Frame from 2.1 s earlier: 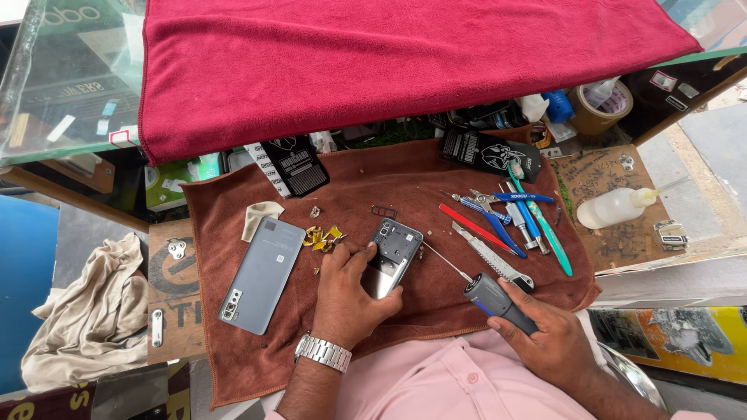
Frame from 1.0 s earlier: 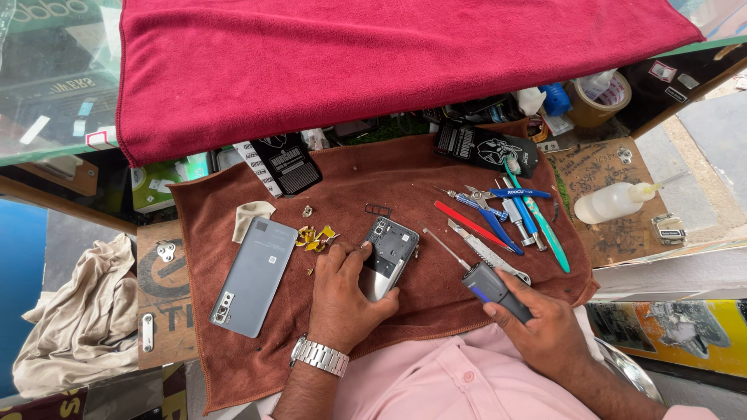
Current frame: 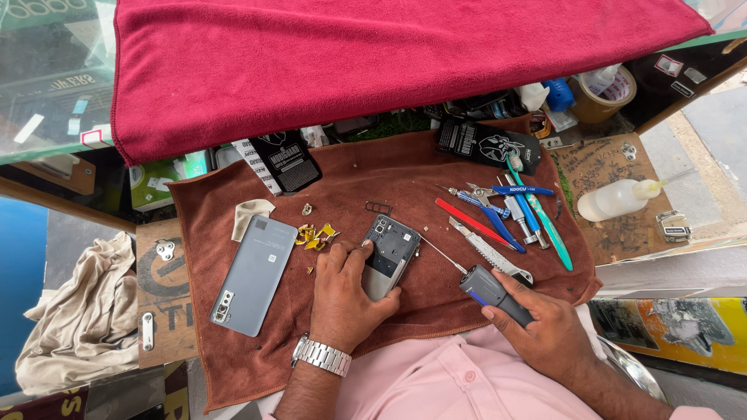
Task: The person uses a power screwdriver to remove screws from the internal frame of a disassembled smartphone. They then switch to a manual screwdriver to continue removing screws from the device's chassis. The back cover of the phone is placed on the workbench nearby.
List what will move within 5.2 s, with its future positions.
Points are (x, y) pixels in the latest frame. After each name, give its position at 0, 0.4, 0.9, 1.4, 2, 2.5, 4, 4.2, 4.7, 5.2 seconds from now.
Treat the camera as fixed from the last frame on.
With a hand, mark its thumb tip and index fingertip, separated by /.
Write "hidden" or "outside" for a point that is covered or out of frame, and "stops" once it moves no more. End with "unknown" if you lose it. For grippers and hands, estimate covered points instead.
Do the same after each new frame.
gray electric screwdriver: (490, 292) (492, 291) (510, 317) (433, 307) (421, 318) (444, 296) stops
silver utility knife: (491, 252) (491, 252) (491, 252) (491, 252) (499, 249) (516, 250) (505, 252) (504, 252) (504, 247) (519, 250)
left hand: (395, 295)/(366, 246) (395, 294)/(368, 244) (410, 302)/(416, 281) (446, 297)/(429, 258) (433, 332)/(416, 288) (451, 307)/(432, 261) (458, 308)/(437, 257) (460, 307)/(439, 255) (458, 308)/(437, 257) (455, 311)/(437, 258)
right hand: (483, 312)/(496, 268) (484, 311)/(499, 269) (509, 360)/(507, 289) (488, 358)/(463, 295) (500, 264)/(504, 243) (513, 257)/(511, 235) (508, 267)/(502, 240) (505, 266)/(500, 239) (501, 258)/(499, 233) (516, 252)/(516, 233)

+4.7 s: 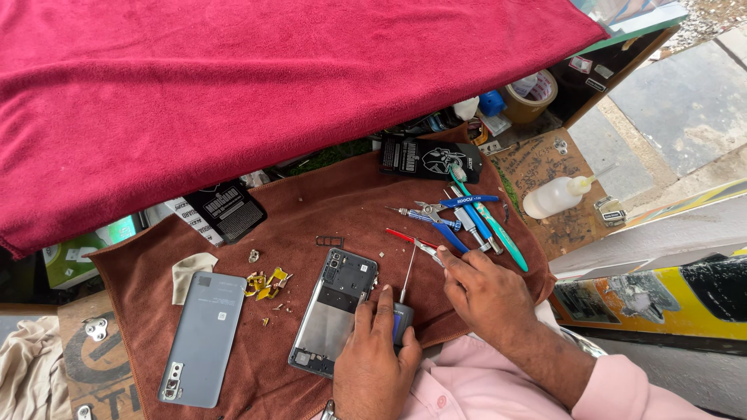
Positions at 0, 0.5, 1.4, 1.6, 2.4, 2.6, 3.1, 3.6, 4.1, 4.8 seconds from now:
gray electric screwdriver: (399, 323) (400, 325) (410, 345) (410, 346) (414, 353) (416, 355) (413, 352) (412, 351) stops
left hand: (411, 335)/(384, 284) (409, 339)/(385, 285) (406, 362)/(406, 307) (407, 363)/(408, 309) (406, 371)/(418, 320) (408, 376)/(420, 325) (404, 371)/(416, 319) (403, 371)/(415, 317) (402, 370)/(414, 316) (403, 363)/(414, 317)
right hand: (447, 276)/(441, 250) (459, 269)/(456, 248) (468, 258)/(450, 259) (469, 262)/(453, 261) (476, 264)/(473, 272) (478, 268)/(475, 275) (469, 266)/(458, 266) (469, 267)/(462, 272) (479, 259)/(474, 272) (462, 269)/(456, 271)

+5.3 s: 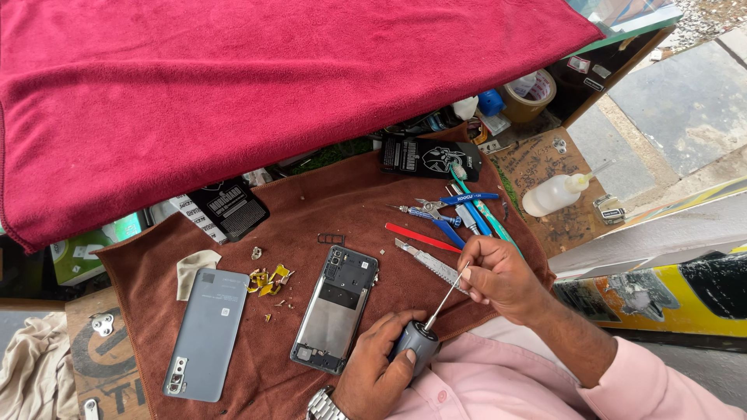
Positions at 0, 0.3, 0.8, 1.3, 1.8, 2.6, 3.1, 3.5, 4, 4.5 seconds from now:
right hand: (465, 270)/(467, 269) (466, 267)/(462, 270) (464, 271)/(467, 272) (478, 252)/(479, 253) (467, 264)/(465, 266) (471, 274)/(468, 271) (490, 259)/(483, 263) (482, 264)/(471, 264) (479, 280)/(482, 288) (488, 283)/(492, 282)

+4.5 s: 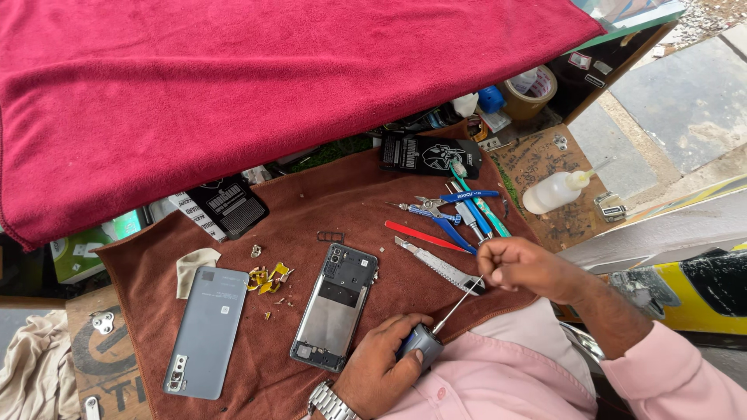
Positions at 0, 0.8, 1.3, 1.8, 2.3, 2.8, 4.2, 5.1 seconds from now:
gray electric screwdriver: (420, 346) (423, 347) (416, 349) (387, 312) (433, 278) (423, 284) (451, 327) (453, 328)
opened smartphone body: (335, 306) (335, 306) (335, 306) (335, 306) (335, 306) (335, 306) (318, 324) (323, 323)
left hand: (417, 358)/(426, 320) (419, 360)/(429, 322) (428, 373)/(427, 323) (401, 310)/(378, 263) (259, 318)/(265, 297) (274, 360)/(279, 335) (366, 322)/(300, 278) (358, 324)/(304, 280)
right hand: (489, 279)/(493, 279) (486, 269)/(493, 282) (568, 290)/(557, 281) (505, 301)/(495, 241) (445, 270)/(414, 272) (426, 286)/(412, 279) (461, 352)/(445, 294) (461, 352)/(447, 296)

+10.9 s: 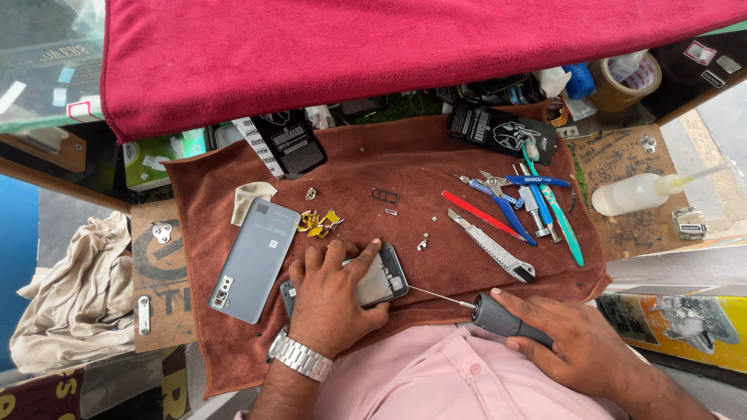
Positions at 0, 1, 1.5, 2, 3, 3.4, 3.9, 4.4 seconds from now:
gray electric screwdriver: (503, 318) (495, 319) (485, 313) (484, 313) (487, 311) (479, 300) (486, 312) (490, 314)
right hand: (512, 345)/(493, 285) (508, 344)/(486, 285) (494, 337)/(477, 279) (492, 338)/(481, 281) (492, 336)/(483, 279) (482, 328)/(479, 271) (492, 338)/(480, 280) (498, 340)/(487, 284)

